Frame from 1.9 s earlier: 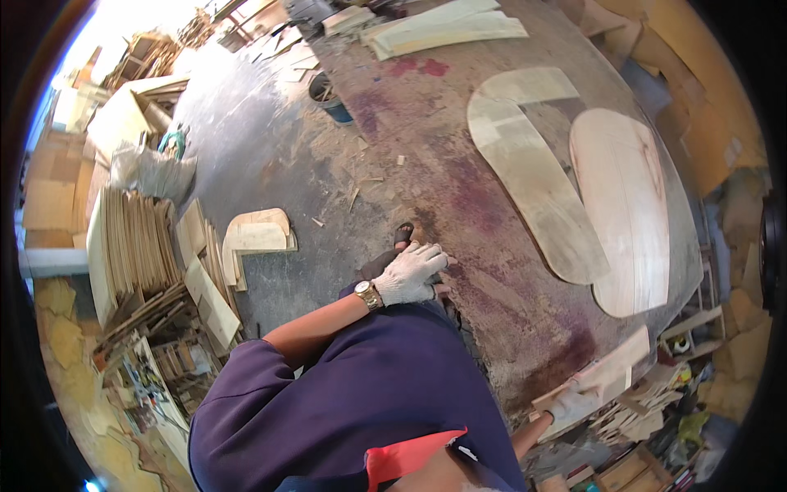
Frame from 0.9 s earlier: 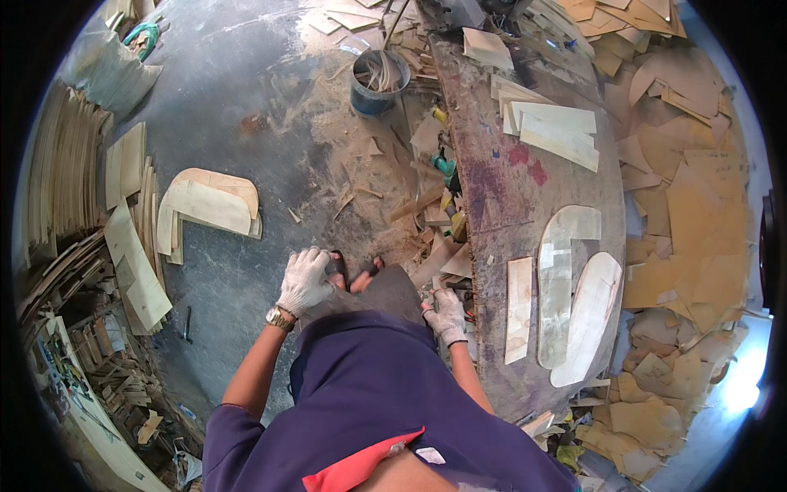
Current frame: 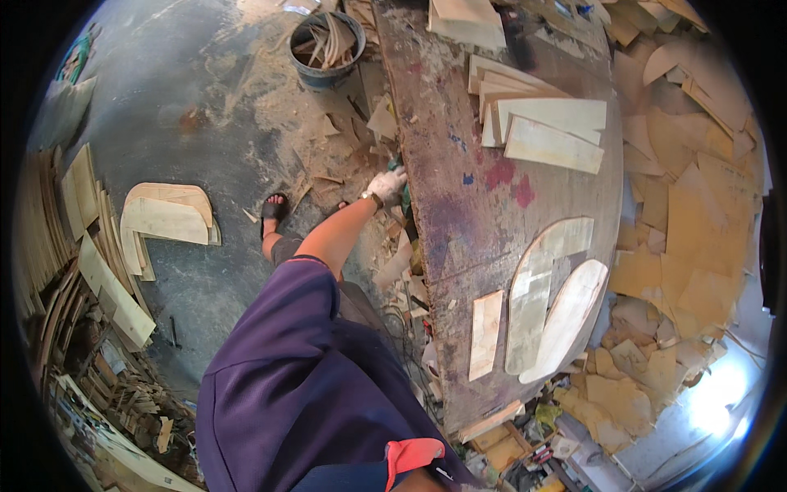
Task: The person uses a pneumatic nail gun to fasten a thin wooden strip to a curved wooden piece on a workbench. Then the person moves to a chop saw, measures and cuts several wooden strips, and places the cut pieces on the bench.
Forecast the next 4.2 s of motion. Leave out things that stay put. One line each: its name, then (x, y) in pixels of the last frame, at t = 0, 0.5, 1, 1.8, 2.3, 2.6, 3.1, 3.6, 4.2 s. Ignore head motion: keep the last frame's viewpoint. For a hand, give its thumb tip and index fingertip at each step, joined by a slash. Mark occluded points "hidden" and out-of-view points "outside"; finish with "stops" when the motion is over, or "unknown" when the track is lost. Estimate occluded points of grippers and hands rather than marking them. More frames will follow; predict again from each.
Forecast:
teal nail gun: (397, 176) (353, 229) (241, 227) (362, 219) (403, 199) (403, 197) (395, 175) stops
yellow-green nail gun: hidden hidden (404, 243) (404, 243) (404, 243) (404, 243) (410, 251) (377, 262) (264, 390)
thin air hose with metal coupler: (396, 323) (380, 323) (306, 273) (385, 311) stops
left hand: (394, 195)/(404, 179) (348, 236)/(348, 221) (257, 204)/(261, 224) (372, 231)/(364, 222) (406, 210)/(407, 204) (406, 196)/(412, 179) (410, 250)/(415, 236) (368, 280)/(371, 262) (296, 312)/(286, 288)
right hand: (401, 375)/(401, 375) (385, 336)/(389, 332) (290, 284)/(284, 276) (466, 227)/(463, 244) (465, 236)/(464, 253) (461, 236)/(461, 254) (454, 237)/(454, 255) (449, 232)/(446, 243) (330, 367)/(362, 341)

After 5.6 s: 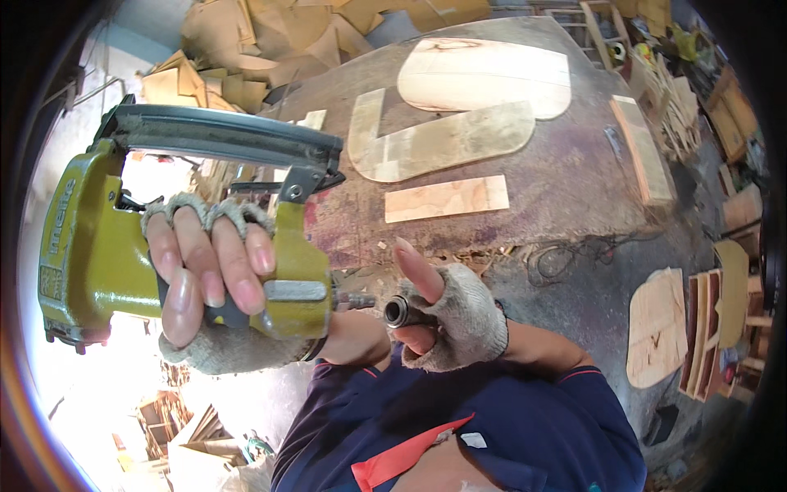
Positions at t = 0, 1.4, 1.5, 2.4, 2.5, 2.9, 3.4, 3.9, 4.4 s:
rectangular wooden strip: (445, 198) (445, 198) (445, 198) (444, 206) (441, 202) (442, 199) (444, 197) (451, 183) (458, 185)
curved L-shaped plywood piece: (430, 144) (430, 144) (430, 144) (430, 144) (430, 144) (441, 157) (430, 150) (429, 157) (431, 160)
yellow-green nail gun: (178, 234) (542, 201) (546, 200) (560, 161) stops
thin air hose with metal coupler: (403, 314) (558, 306) (559, 306) (577, 241) stops
left hand: (171, 289)/(158, 261) (403, 264)/(395, 253) (396, 264)/(387, 253) (384, 225)/(380, 231) (377, 217)/(376, 224) (376, 207)/(379, 212) (386, 207)/(389, 207) (395, 190)/(397, 187) (402, 191)/(403, 192)
right hand: (388, 336)/(381, 238) (559, 244)/(576, 237) (563, 242)/(580, 234) (508, 201)/(520, 207) (515, 178)/(527, 187) (534, 136)/(533, 144) (526, 126)/(519, 132) (545, 129)/(540, 137) (545, 135)/(541, 144)

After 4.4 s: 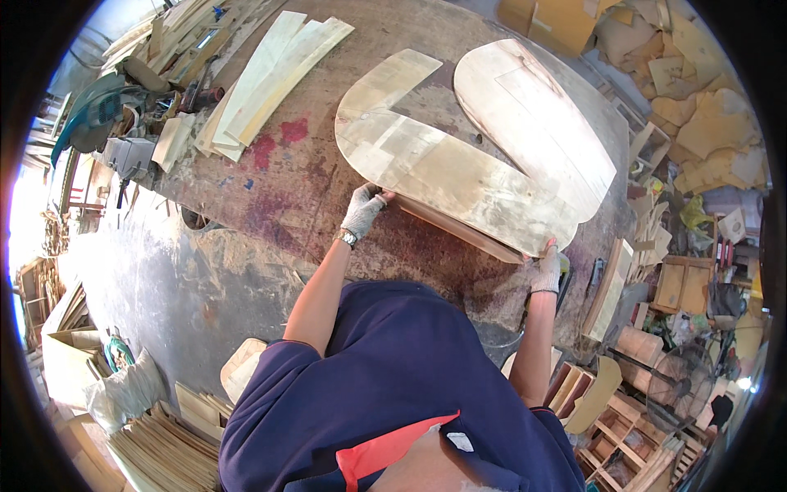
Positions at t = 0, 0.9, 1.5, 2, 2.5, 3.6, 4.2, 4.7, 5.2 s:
rectangular wooden strip: (455, 229) (454, 228) (453, 230) (452, 228) (451, 229) (470, 235) (444, 222) (450, 224) (450, 224)
yellow-green nail gun: (562, 273) (562, 273) (562, 273) (562, 273) (562, 273) (562, 273) (562, 273) (556, 280) (563, 289)
thin air hose with metal coupler: (510, 341) (510, 341) (510, 341) (510, 341) (510, 341) (510, 341) hidden hidden (515, 356)
left hand: (391, 192)/(389, 188) (374, 167)/(370, 161) (368, 161)/(360, 149) (370, 161)/(367, 159) (366, 162)/(363, 160) (402, 180)/(386, 164) (492, 246)/(501, 234) stops
right hand: (557, 236)/(543, 232) (541, 237)/(531, 236) (526, 244)/(516, 242) (526, 243)/(516, 239) (525, 246)/(518, 240) (528, 247)/(519, 242) (531, 250)/(523, 245) (533, 270)/(548, 276) (549, 289)/(561, 297)

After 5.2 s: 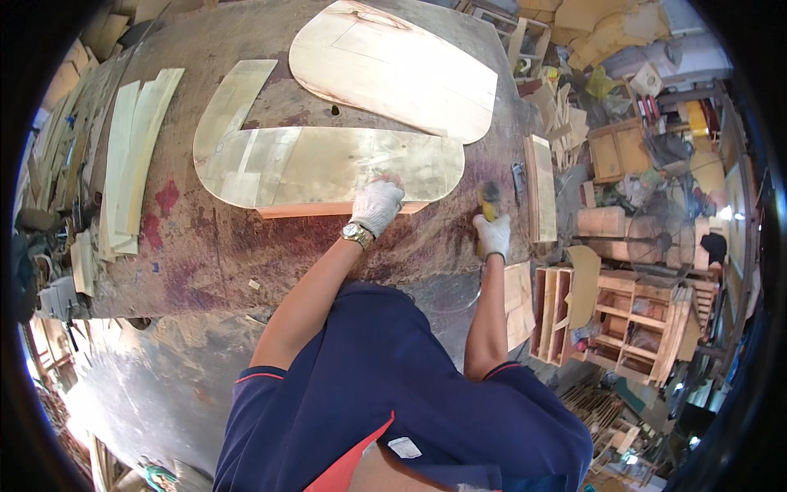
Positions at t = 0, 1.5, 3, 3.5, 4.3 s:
yellow-green nail gun: (488, 212) (454, 203) (507, 228) (648, 297) (613, 317)
thin air hose with metal coupler: (475, 295) (486, 298) (465, 311) (490, 275) (515, 296)
left hand: (394, 204)/(394, 188) (401, 202)/(398, 184) (405, 211)/(400, 194) (443, 284)/(442, 285) (471, 269)/(473, 262)
right hand: (476, 217)/(493, 218) (451, 195)/(449, 182) (499, 234)/(520, 209) (650, 292)/(637, 291) (615, 310)/(605, 313)

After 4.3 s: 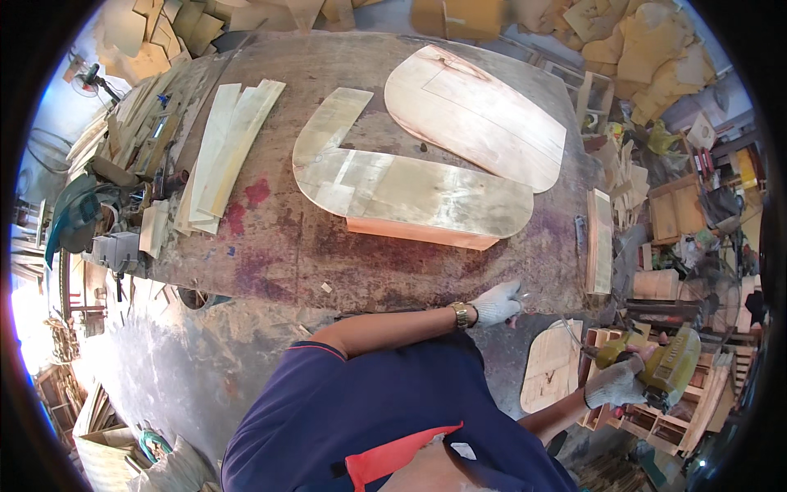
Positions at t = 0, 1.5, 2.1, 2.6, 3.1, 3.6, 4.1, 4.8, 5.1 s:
yellow-green nail gun: (652, 354) (619, 338) (618, 328) (606, 295) (532, 243) (541, 251) (540, 269) stops
thin air hose with metal coupler: (566, 327) (517, 341) (517, 342) (557, 377) (548, 333) (537, 331) (528, 329) stops
left hand: (529, 305)/(531, 300) (503, 267)/(491, 289) (504, 278)/(517, 287) (456, 239)/(460, 222) (451, 235)/(453, 220) (454, 239)/(451, 224) (463, 234)/(451, 215) (463, 235)/(444, 227) (471, 239)/(450, 234)
right hand: (654, 347)/(645, 352) (625, 333)/(629, 335) (621, 326)/(624, 322) (600, 292)/(612, 278) (532, 236)/(533, 225) (533, 261)/(552, 243) (484, 245)/(486, 239) (481, 241)/(473, 238) (485, 243)/(482, 240)

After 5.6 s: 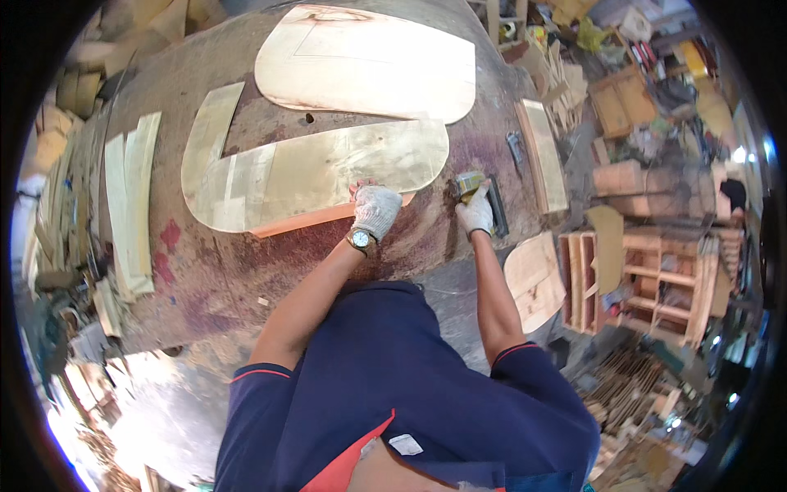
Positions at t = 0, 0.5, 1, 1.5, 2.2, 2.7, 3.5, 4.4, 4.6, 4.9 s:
rectangular wooden strip: (322, 218) (322, 218) (322, 218) (322, 218) (343, 208) (345, 212) (345, 218) (341, 216) stops
yellow-green nail gun: (477, 199) (463, 186) (444, 190) (458, 181) (456, 199) (423, 195) (413, 198) (403, 194) (384, 198) (370, 205)
thin air hose with metal coupler: (498, 276) (516, 283) (502, 282) (507, 285) (511, 305) (484, 293) (479, 301) (474, 296) (461, 303) (446, 309)
left hand: (384, 195)/(373, 185) (385, 198)/(378, 183) (390, 203)/(377, 184) (393, 205)/(385, 192) (262, 224)/(263, 223) (266, 226)/(264, 232) (267, 229)/(260, 243) (269, 227)/(267, 232) stops
right hand: (460, 203)/(487, 182) (468, 183)/(467, 170) (444, 185)/(443, 172) (458, 179)/(468, 163) (460, 193)/(467, 174) (426, 187)/(431, 165) (419, 191)/(426, 167) (405, 190)/(415, 166) (391, 192)/(395, 173) (373, 201)/(386, 171)

